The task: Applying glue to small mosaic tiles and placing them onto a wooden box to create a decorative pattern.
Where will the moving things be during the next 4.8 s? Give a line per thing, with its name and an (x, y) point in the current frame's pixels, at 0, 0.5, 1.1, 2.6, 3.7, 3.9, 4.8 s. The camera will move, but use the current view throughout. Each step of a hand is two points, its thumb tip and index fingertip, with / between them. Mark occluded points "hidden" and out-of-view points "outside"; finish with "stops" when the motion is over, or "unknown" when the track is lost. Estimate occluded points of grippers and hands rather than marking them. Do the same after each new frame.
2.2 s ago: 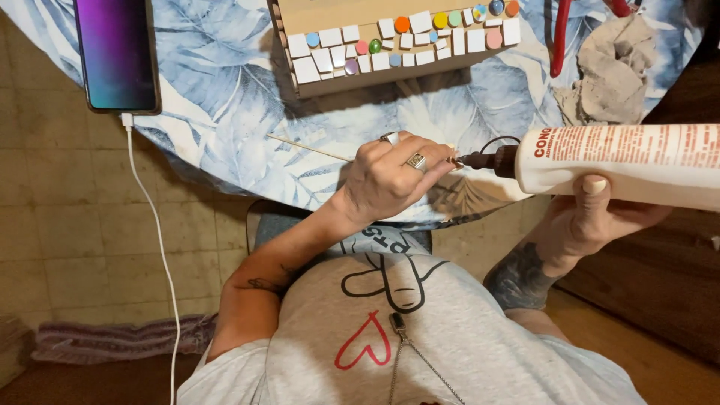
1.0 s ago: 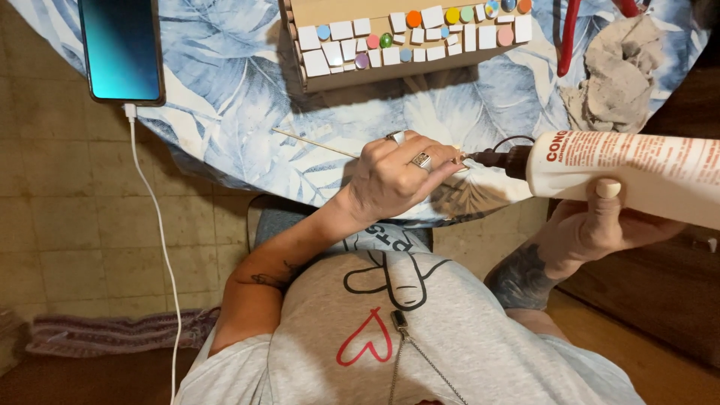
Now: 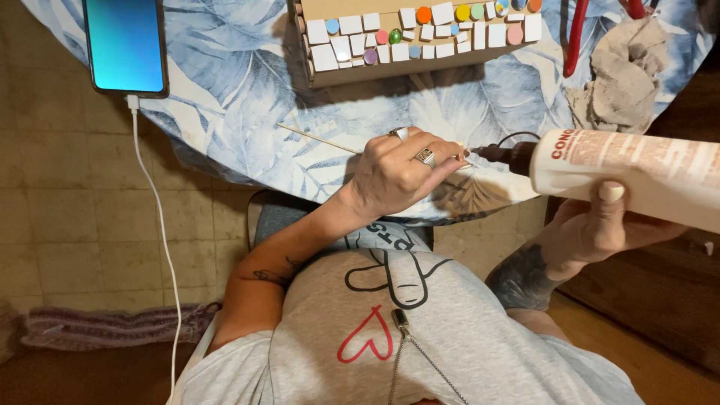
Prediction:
white glue bottle: (632, 173) (628, 171) (626, 172) (622, 82) stops
small white mosaic tile: (465, 155) (463, 158) (463, 160) hidden (465, 152) (459, 130) outside
left hand: (462, 155)/(449, 153) (461, 159)/(451, 151) (462, 161)/(449, 154) (461, 148)/(462, 160) (448, 146)/(448, 168) (408, 162)/(414, 169) (282, 77)/(289, 57)
right hand: (612, 183)/(699, 199) (612, 179)/(691, 193) (610, 180)/(689, 193) (545, 144)/(567, 125) (477, 148)/(477, 145) (474, 127)/(474, 124) outside

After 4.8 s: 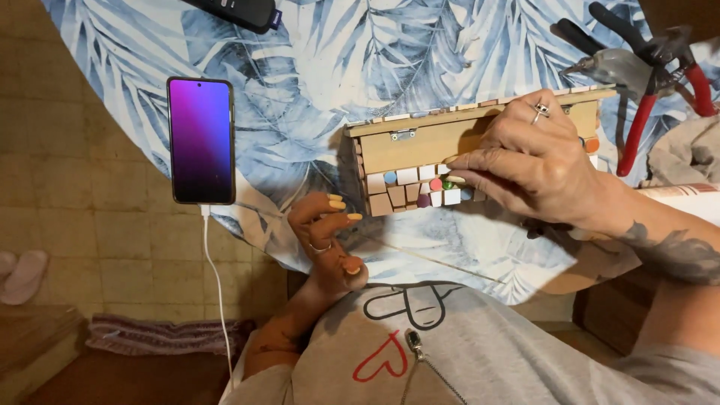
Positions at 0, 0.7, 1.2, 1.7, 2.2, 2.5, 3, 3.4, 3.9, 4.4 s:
left hand: (345, 262)/(349, 220) (347, 263)/(350, 220) (340, 258)/(345, 221) (338, 259)/(346, 220) (334, 257)/(345, 217) (332, 257)/(345, 214) (330, 258)/(342, 213) (328, 255)/(341, 214) stops
right hand: (454, 176)/(454, 161) (473, 186)/(459, 175) (471, 183)/(454, 169) (468, 183)/(458, 164) (464, 181)/(462, 163) (466, 179)/(455, 166) (459, 177)/(459, 155) (447, 171)/(447, 151) stops

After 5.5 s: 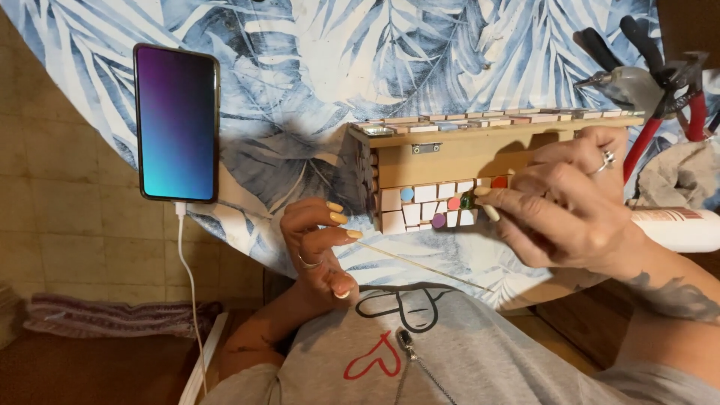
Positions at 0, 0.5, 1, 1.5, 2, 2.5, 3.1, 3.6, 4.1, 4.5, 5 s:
right hand: (501, 214)/(492, 190) (476, 195)/(482, 174) (471, 191)/(478, 172) (477, 194)/(485, 176) (483, 213)/(480, 183) (477, 197)/(483, 178) (484, 202)/(485, 181) (467, 220)/(480, 190) (470, 220)/(482, 193) (494, 189)/(472, 170) (490, 186)/(469, 171)

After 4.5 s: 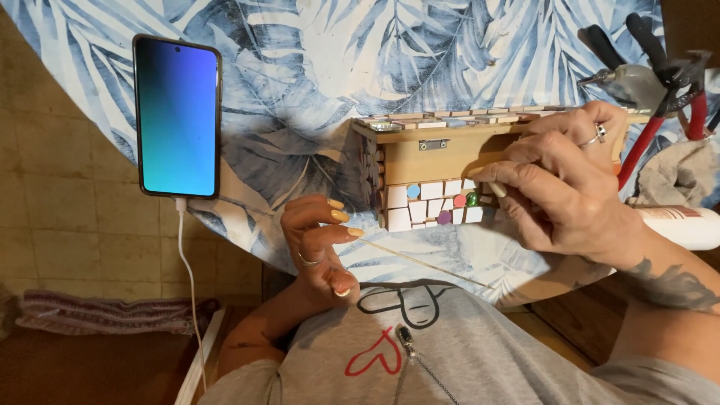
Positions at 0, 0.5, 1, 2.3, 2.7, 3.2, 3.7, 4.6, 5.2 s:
small white mosaic tile: (474, 214) (474, 214) (474, 214) (474, 214) (474, 214) (474, 214) (474, 214) (475, 227) (457, 257)
left hand: (339, 285)/(352, 233) (340, 284)/(351, 232) (340, 284)/(353, 233) (340, 282)/(353, 232) (345, 290)/(355, 238) (373, 313)/(368, 261) (389, 333)/(380, 283) (383, 329)/(378, 278) (378, 315)/(375, 270)
right hand: (503, 187)/(481, 167) (500, 184)/(478, 168) (494, 189)/(480, 169) (497, 193)/(501, 176) (526, 211)/(529, 192) (540, 241)/(544, 234) (490, 259)/(517, 231) (474, 243)/(496, 230) (469, 263)/(476, 257)

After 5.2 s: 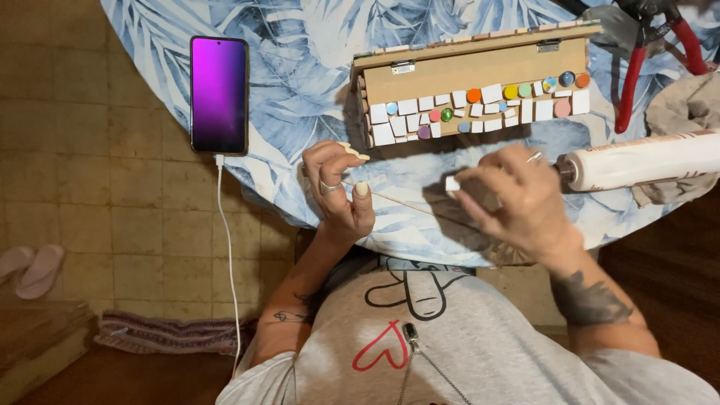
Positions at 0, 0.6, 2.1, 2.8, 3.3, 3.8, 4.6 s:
white glue bottle: (644, 160) (644, 160) (644, 160) (666, 154) (717, 205) (711, 217) (681, 215)
green glass bead: (447, 114) (447, 114) hidden (522, 222) (508, 214) (506, 207) (503, 198)
left hand: (363, 190)/(362, 163) (359, 195)/(360, 167) (489, 252)/(491, 239) (540, 233)/(540, 222) (519, 224)/(525, 214) (508, 215)/(518, 206) (507, 208)/(513, 192)
right hand: (465, 188)/(469, 179) (466, 134)/(469, 125) (512, 258)/(511, 251) (633, 154)/(711, 172) (708, 216)/outside (704, 232)/outside (674, 237)/outside

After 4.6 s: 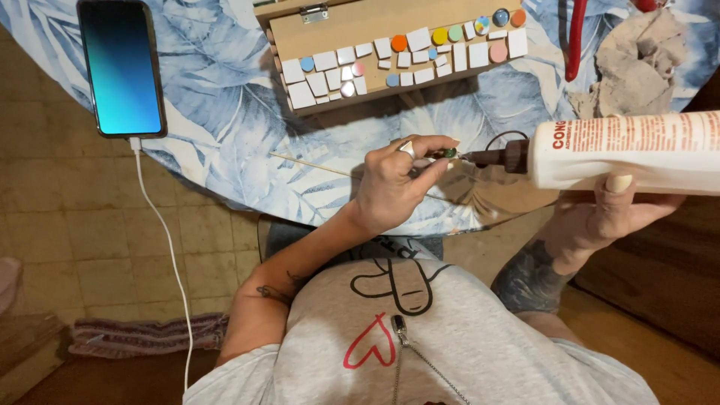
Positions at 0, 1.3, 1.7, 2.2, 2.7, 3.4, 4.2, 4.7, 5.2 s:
white glue bottle: (630, 153) (621, 168) (614, 86) (590, 77) stops
green glass bead: (449, 153) (444, 159) (449, 167) (441, 150) (414, 113) (373, 57) (359, 49) (360, 49) (354, 45)
left hand: (448, 161)/(451, 142) (444, 168)/(443, 148) (453, 181)/(452, 159) (433, 153)/(452, 145) (429, 149)/(433, 141) (336, 189)/(324, 154) (308, 170)/(314, 147) (303, 173)/(316, 148) (298, 167)/(314, 146)
right hand: (620, 174)/(686, 166) (591, 183)/(683, 187) (601, 107)/(607, 89) (463, 158)/(473, 148) (435, 147)/(426, 141) (380, 55)/(380, 46) (390, 52)/(388, 28) (388, 74)/(374, 45) (378, 73)/(366, 37)

